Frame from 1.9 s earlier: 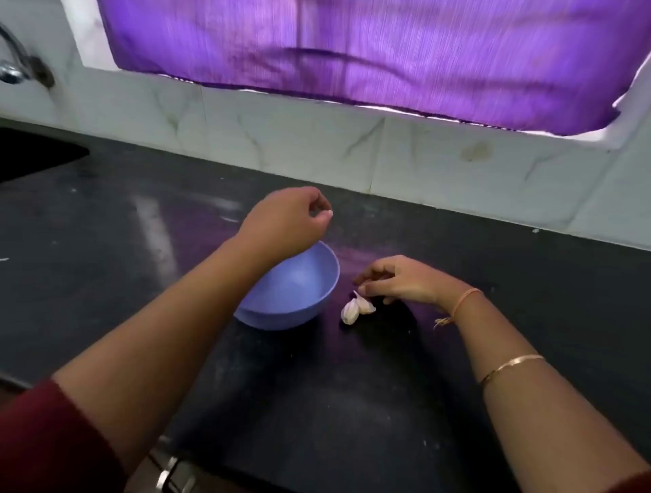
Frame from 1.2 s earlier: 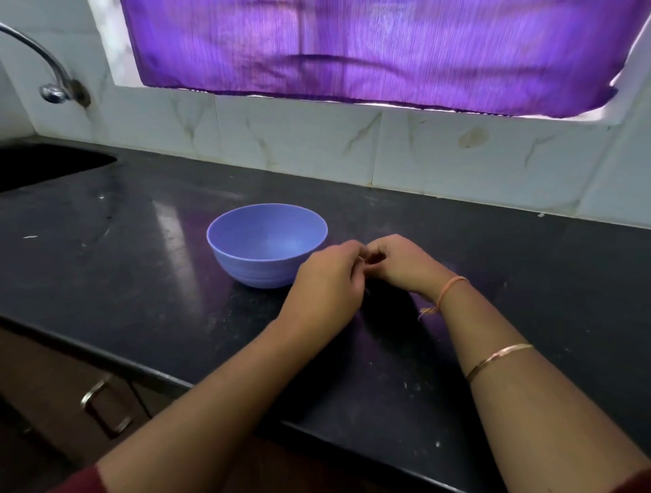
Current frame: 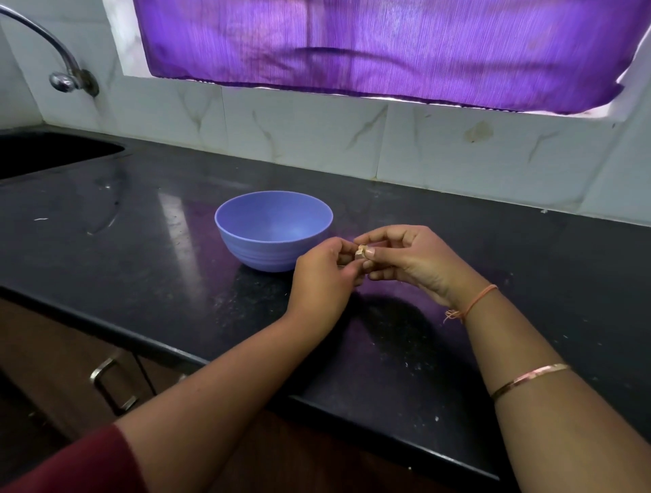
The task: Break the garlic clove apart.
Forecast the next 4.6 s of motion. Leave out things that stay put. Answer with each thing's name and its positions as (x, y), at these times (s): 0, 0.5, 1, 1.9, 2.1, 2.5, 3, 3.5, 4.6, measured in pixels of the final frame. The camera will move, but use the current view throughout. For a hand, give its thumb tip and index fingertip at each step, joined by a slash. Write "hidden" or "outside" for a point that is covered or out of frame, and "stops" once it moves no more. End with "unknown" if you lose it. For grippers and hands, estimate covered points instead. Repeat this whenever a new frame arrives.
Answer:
plump garlic clove: (362, 252) (363, 252) (362, 251) (344, 260) (343, 263) (359, 241) (368, 236) (363, 239) (374, 235)
left hand: (363, 259)/(363, 252) (361, 253)/(362, 238) (364, 252)/(364, 245) (346, 269)/(337, 242) (342, 270)/(335, 242) (360, 250)/(355, 219) (373, 242)/(369, 222) (358, 239)/(371, 233) (363, 246)/(364, 231)
right hand: (362, 254)/(354, 244) (365, 262)/(360, 250) (369, 260)/(368, 251) (342, 257)/(341, 244) (341, 262)/(332, 252) (361, 243)/(353, 233) (371, 233)/(364, 229) (362, 256)/(359, 230) (371, 247)/(370, 230)

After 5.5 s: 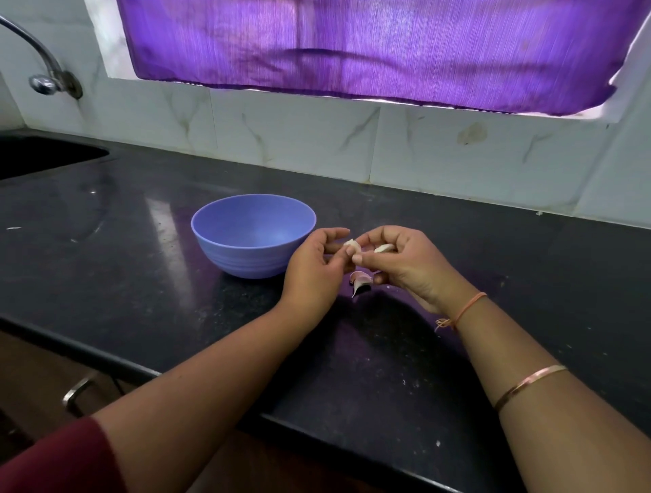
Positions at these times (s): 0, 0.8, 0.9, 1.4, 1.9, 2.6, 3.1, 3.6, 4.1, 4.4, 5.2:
plump garlic clove: (380, 249) (397, 247) (396, 253) (383, 245) (367, 241) (366, 243) (372, 247) (356, 251) (347, 254) (352, 252) (356, 251)
left hand: (350, 244)/(348, 229) (347, 248)/(353, 246) (343, 251)/(346, 244) (341, 252)/(348, 229) (354, 241)/(360, 238) (340, 246)/(350, 254) (332, 257)/(346, 244) (354, 248)/(351, 236) (352, 251)/(347, 226) (357, 253)/(358, 241) (352, 255)/(356, 237)
right hand: (353, 260)/(352, 249) (370, 249)/(370, 245) (367, 256)/(366, 253) (380, 250)/(368, 231) (356, 248)/(360, 224) (364, 255)/(359, 239) (371, 255)/(365, 239) (363, 253)/(364, 249) (379, 252)/(378, 258) (366, 243)/(362, 239) (367, 246)/(357, 243)

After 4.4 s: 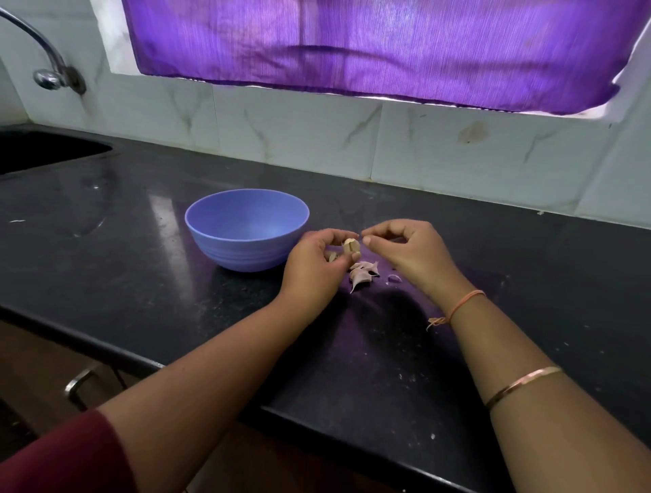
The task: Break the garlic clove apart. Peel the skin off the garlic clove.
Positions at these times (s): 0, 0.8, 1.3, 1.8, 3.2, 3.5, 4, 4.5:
left hand: (356, 249)/(357, 237) (351, 251)/(356, 233) (357, 250)/(364, 241) (357, 253)/(365, 240) (353, 247)/(343, 230) (352, 249)/(345, 225) (353, 251)/(316, 189) (357, 251)/(357, 242)
right hand: (365, 240)/(361, 236) (366, 242)/(356, 239) (362, 248)/(361, 238) (362, 254)/(365, 246) (376, 237)/(373, 244) (351, 251)/(350, 239) (345, 252)/(343, 243) (357, 243)/(356, 240)

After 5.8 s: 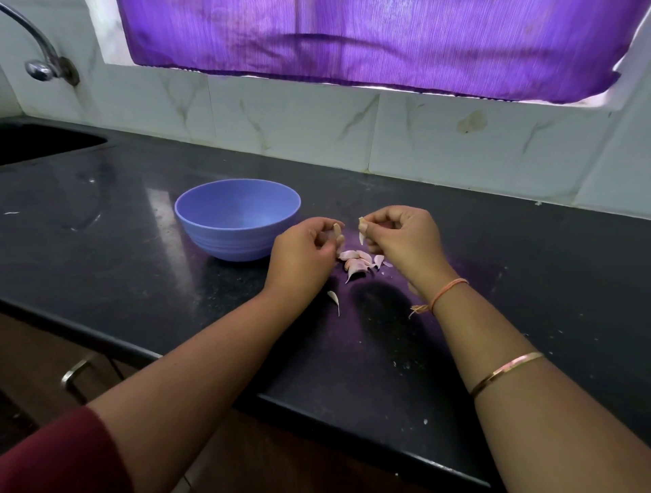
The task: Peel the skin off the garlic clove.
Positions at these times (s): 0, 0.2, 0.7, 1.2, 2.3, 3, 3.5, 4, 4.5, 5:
small slender garlic clove: (334, 298) (334, 298) (334, 298) (338, 291) (365, 244) (366, 235) (362, 236) (362, 238) (358, 243) (354, 246)
left hand: (336, 235)/(342, 227) (334, 239)/(341, 223) (315, 249)/(332, 225) (314, 250)/(334, 228) (321, 242)/(340, 228) (348, 238)/(357, 236) (353, 239)/(361, 236) (355, 241)/(360, 239) (353, 244)/(357, 243) (347, 245)/(351, 245)
right hand: (361, 223)/(359, 225) (368, 240)/(361, 235) (341, 258)/(346, 253) (333, 292)/(335, 291) (369, 238)/(362, 241) (367, 236)/(363, 234) (365, 238)/(360, 235) (363, 240)/(360, 240) (359, 243)/(358, 245) (356, 248)/(354, 250)

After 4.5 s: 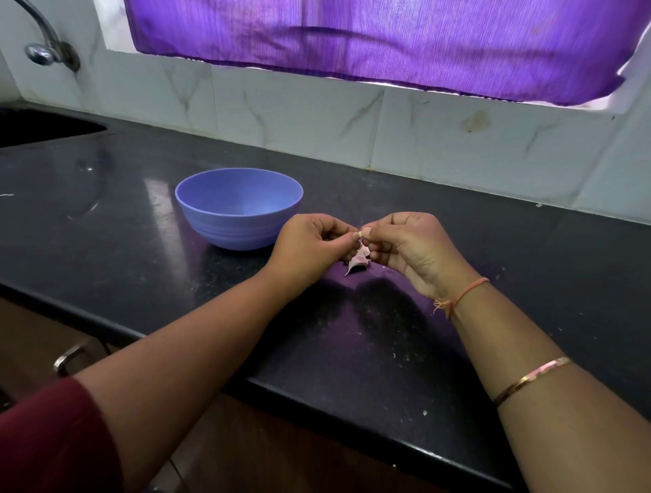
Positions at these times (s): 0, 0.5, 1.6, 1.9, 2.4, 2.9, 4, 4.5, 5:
small slender garlic clove: (360, 235) (355, 238) (353, 230) (353, 228) (358, 216) (358, 219) (351, 220) (365, 211) (357, 216)
left hand: (355, 236)/(359, 235) (349, 237)/(353, 237) (347, 229)/(353, 232) (346, 229)/(354, 233) (348, 214)/(351, 228) (350, 218)/(357, 221) (344, 216)/(350, 221) (339, 220)/(345, 226) (349, 221)/(357, 217)
right hand: (360, 236)/(360, 237) (358, 240)/(356, 242) (360, 236)/(350, 230) (357, 234)/(349, 225) (365, 220)/(351, 216) (363, 217)/(350, 206) (355, 223)/(344, 215) (366, 212)/(360, 206) (359, 219)/(351, 206)

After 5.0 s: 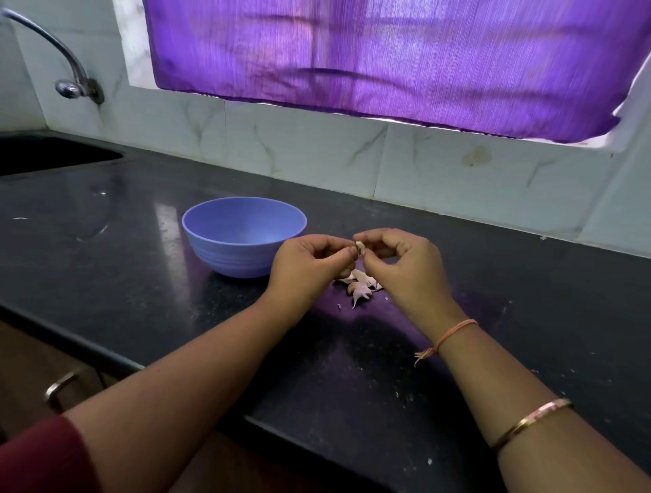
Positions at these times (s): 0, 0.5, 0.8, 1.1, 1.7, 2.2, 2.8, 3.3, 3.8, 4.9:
left hand: (352, 251)/(360, 248) (353, 250)/(359, 251) (353, 253)/(359, 254) (352, 252)/(358, 255) (352, 254)/(356, 257) (350, 256)/(354, 258) (349, 247)/(347, 265) (350, 253)/(361, 253) stops
right hand: (361, 249)/(354, 237) (360, 250)/(359, 250) (362, 254)/(359, 250) (358, 256)/(354, 252) (358, 258)/(355, 254) (355, 257)/(352, 255) (374, 246)/(369, 245) (360, 258)/(357, 252) (362, 260)/(355, 255) (368, 248)/(354, 246)

